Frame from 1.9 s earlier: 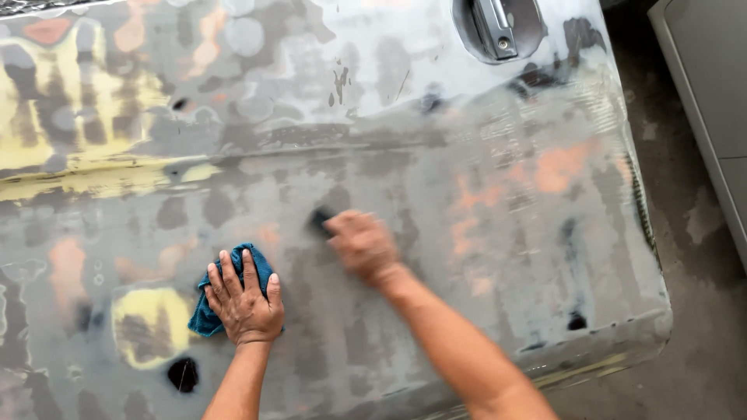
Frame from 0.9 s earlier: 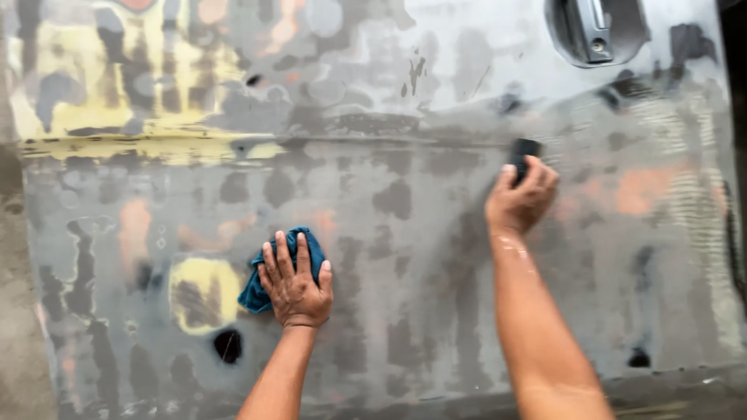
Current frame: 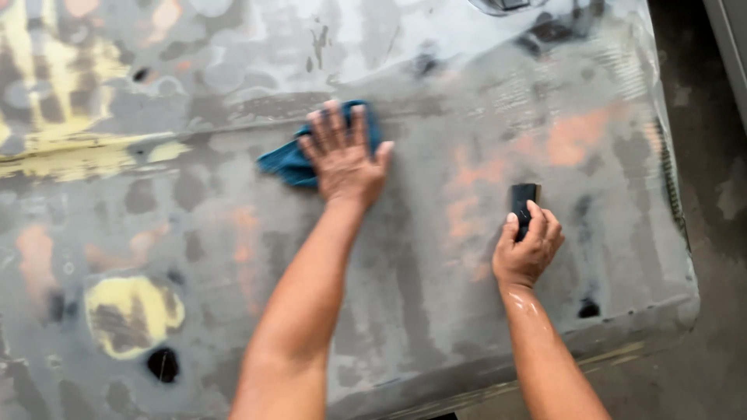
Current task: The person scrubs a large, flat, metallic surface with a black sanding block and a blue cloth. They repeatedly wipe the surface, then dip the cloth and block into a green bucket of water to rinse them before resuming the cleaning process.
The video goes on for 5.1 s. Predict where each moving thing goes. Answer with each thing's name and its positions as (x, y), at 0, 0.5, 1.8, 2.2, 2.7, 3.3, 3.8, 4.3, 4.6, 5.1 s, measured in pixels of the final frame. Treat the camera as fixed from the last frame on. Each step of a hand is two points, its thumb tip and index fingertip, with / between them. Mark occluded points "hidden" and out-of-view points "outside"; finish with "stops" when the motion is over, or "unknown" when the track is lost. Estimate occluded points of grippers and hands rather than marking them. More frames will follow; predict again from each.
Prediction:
blue cloth: (322, 145) (322, 208) (197, 360) (197, 365) (198, 374) (198, 381) (419, 305) (335, 389) (295, 405) outside
black sanding block: (525, 208) (527, 209) (391, 256) (309, 367) (480, 258) (444, 301) (554, 289) (525, 320) (392, 381) outside
left hand: (388, 143)/(354, 104) (360, 232)/(347, 191) (244, 353)/(213, 327) (242, 357)/(211, 331) (243, 357)/(205, 341) (248, 367)/(211, 347) (476, 315)/(455, 276) (375, 400)/(358, 365) (312, 396)/(293, 375) outside
right hand: (512, 216)/(530, 205) (513, 217)/(531, 203) (404, 271)/(400, 258) (327, 387)/(319, 376) (471, 269)/(486, 255) (449, 317)/(453, 296) (549, 301)/(561, 285) (525, 332)/(532, 314) (395, 396)/(391, 372) outside

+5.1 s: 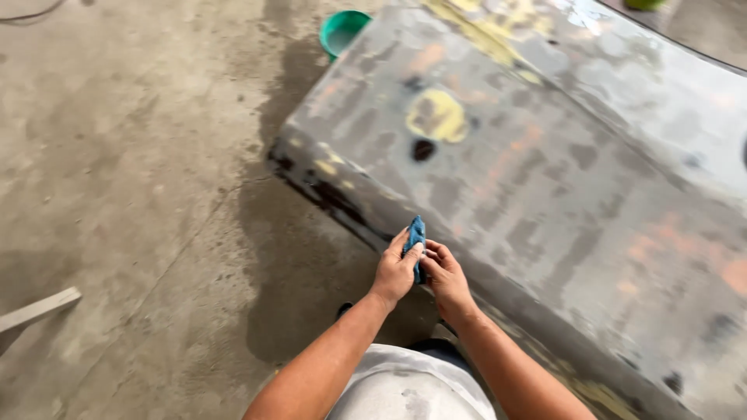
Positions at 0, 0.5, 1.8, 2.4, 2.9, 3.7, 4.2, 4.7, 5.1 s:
blue cloth: (416, 246) (249, 191) (179, 3) outside outside (364, 90) (364, 90) (364, 90) (357, 98)
black sanding block: (425, 259) (267, 200) (186, 17) outside outside outside outside (323, 66) (332, 57)
left hand: (417, 243)/(416, 226) (252, 193)/(252, 176) (173, 2)/(189, 1) outside outside outside outside (323, 66)/(323, 66) (333, 55)/(332, 59)
right hand: (424, 256)/(420, 242) (263, 198)/(262, 191) (179, 17)/(188, 17) outside outside outside (334, 11)/(341, 18) (357, 56)/(368, 55) (351, 92)/(352, 93)

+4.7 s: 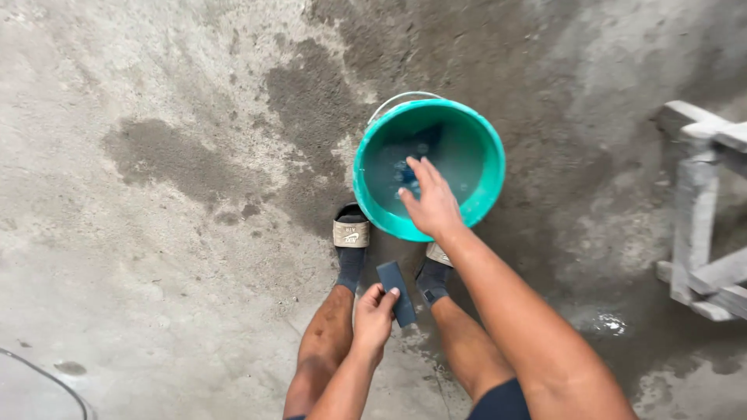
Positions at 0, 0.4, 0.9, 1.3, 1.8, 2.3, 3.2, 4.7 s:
blue cloth: (414, 156) (420, 184) (434, 232) (432, 203) (413, 185) (437, 257) (450, 257) (466, 313)
black sanding block: (397, 293) (384, 259) (407, 206) (410, 201) (375, 214) (393, 210) (403, 243) (420, 380)
left hand: (396, 290)/(399, 293) (385, 258)/(387, 259) (411, 218)/(417, 211) (416, 210)/(419, 208) (377, 213)/(379, 213) (395, 212)/(401, 209) (409, 246)/(410, 241) (426, 405)/(416, 370)
right hand: (403, 193)/(413, 159) (414, 199)/(409, 191) (452, 228)/(447, 213) (430, 184)/(418, 194) (418, 184)/(426, 171) (471, 267)/(463, 242) (467, 250)/(480, 236) (450, 314)/(459, 325)

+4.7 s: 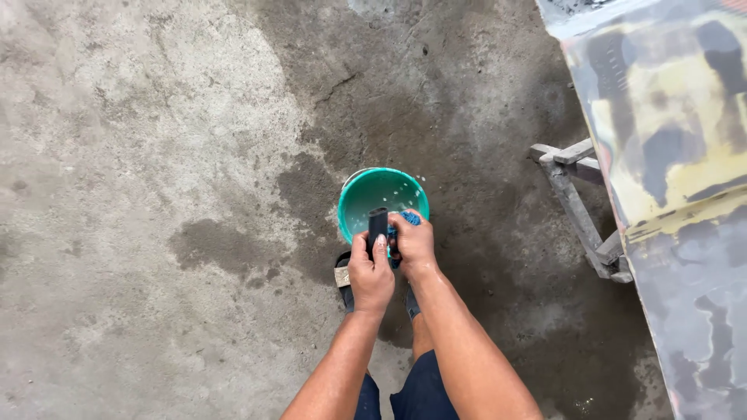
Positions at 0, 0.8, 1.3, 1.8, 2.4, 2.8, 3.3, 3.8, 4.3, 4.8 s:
blue cloth: (404, 226) (634, 226) outside (685, 99) (621, 134) outside (715, 8) outside outside outside
black sanding block: (377, 232) (398, 223) (511, 185) (670, 141) (686, 68) (710, 43) (708, 18) (713, 22) outside outside
left hand: (380, 238)/(376, 232) (401, 231)/(394, 227) (518, 190)/(508, 190) (668, 148)/(671, 132) (683, 76)/(689, 65) (705, 48)/(715, 35) (705, 26)/(714, 14) (709, 28)/(718, 10) outside (746, 47)/outside
right hand: (389, 215)/(395, 221) (653, 217)/(671, 184) (718, 153)/outside (674, 133)/(664, 109) (609, 154)/(608, 131) (725, 46)/(726, 27) (695, 33)/(691, 20) outside outside (742, 97)/outside

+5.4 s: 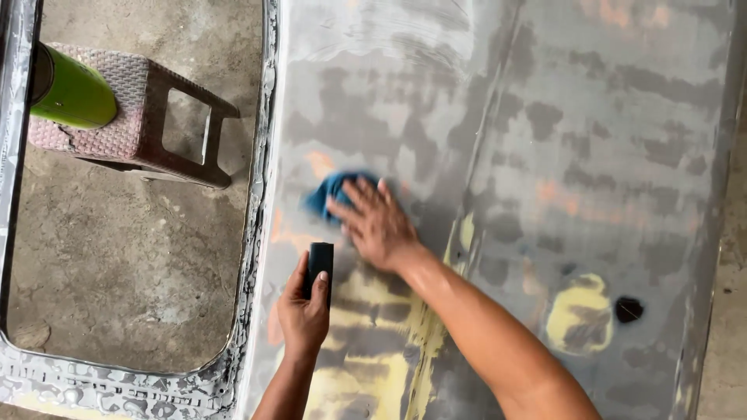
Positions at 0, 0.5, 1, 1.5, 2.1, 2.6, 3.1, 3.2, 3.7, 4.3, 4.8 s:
blue cloth: (343, 197) (552, 158) (543, 152) (541, 150) (542, 153) (540, 155) (542, 156) (543, 158) (543, 155) (542, 160) (553, 159)
black sanding block: (319, 273) (337, 190) (377, 193) (354, 122) (322, 90) (316, 113) (322, 82) (332, 90) (283, 101) (318, 122) (360, 114)
left hand: (325, 274)/(311, 251) (338, 196)/(334, 184) (353, 215)/(363, 188) (349, 154)/(355, 123) (327, 109)/(322, 84) (338, 133)/(334, 110) (327, 98)/(319, 75) (338, 111)/(331, 86) (301, 124)/(297, 105) (322, 141)/(313, 117) (371, 135)/(364, 109)
right hand: (344, 228)/(329, 202) (515, 169)/(551, 147) (509, 165)/(543, 142) (508, 166)/(542, 142) (506, 168)/(541, 144) (503, 167)/(539, 144) (506, 170)/(540, 146) (506, 172)/(541, 147) (508, 171)/(543, 147) (507, 175)/(538, 150) (518, 167)/(557, 156)

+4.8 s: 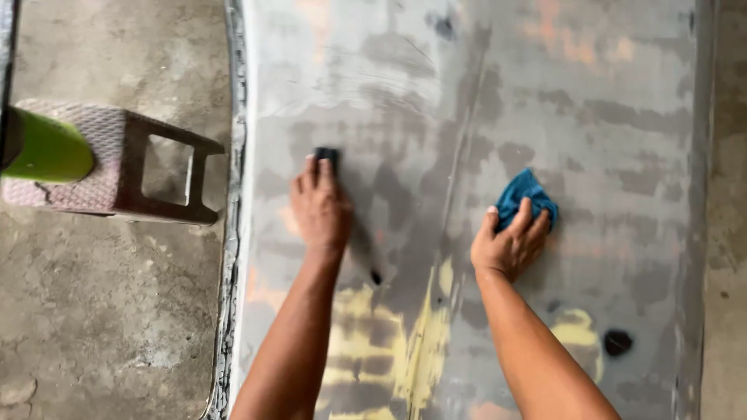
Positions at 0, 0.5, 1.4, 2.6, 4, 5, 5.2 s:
blue cloth: (525, 202) (524, 197) (507, 189) (507, 190) (514, 202) (367, 184) (263, 301)
black sanding block: (326, 165) (368, 145) (357, 174) (454, 308) (359, 255) (323, 366) (313, 399)
left hand: (337, 185)/(330, 158) (368, 177)/(366, 145) (363, 199)/(357, 173) (432, 326)/(447, 304) (353, 282)/(354, 257) (311, 403)/(316, 369) outside/(304, 403)
right hand: (490, 210)/(529, 199) (486, 206)/(526, 191) (478, 207)/(502, 183) (482, 210)/(502, 184) (489, 222)/(511, 196) (352, 209)/(354, 172) (264, 328)/(259, 317)

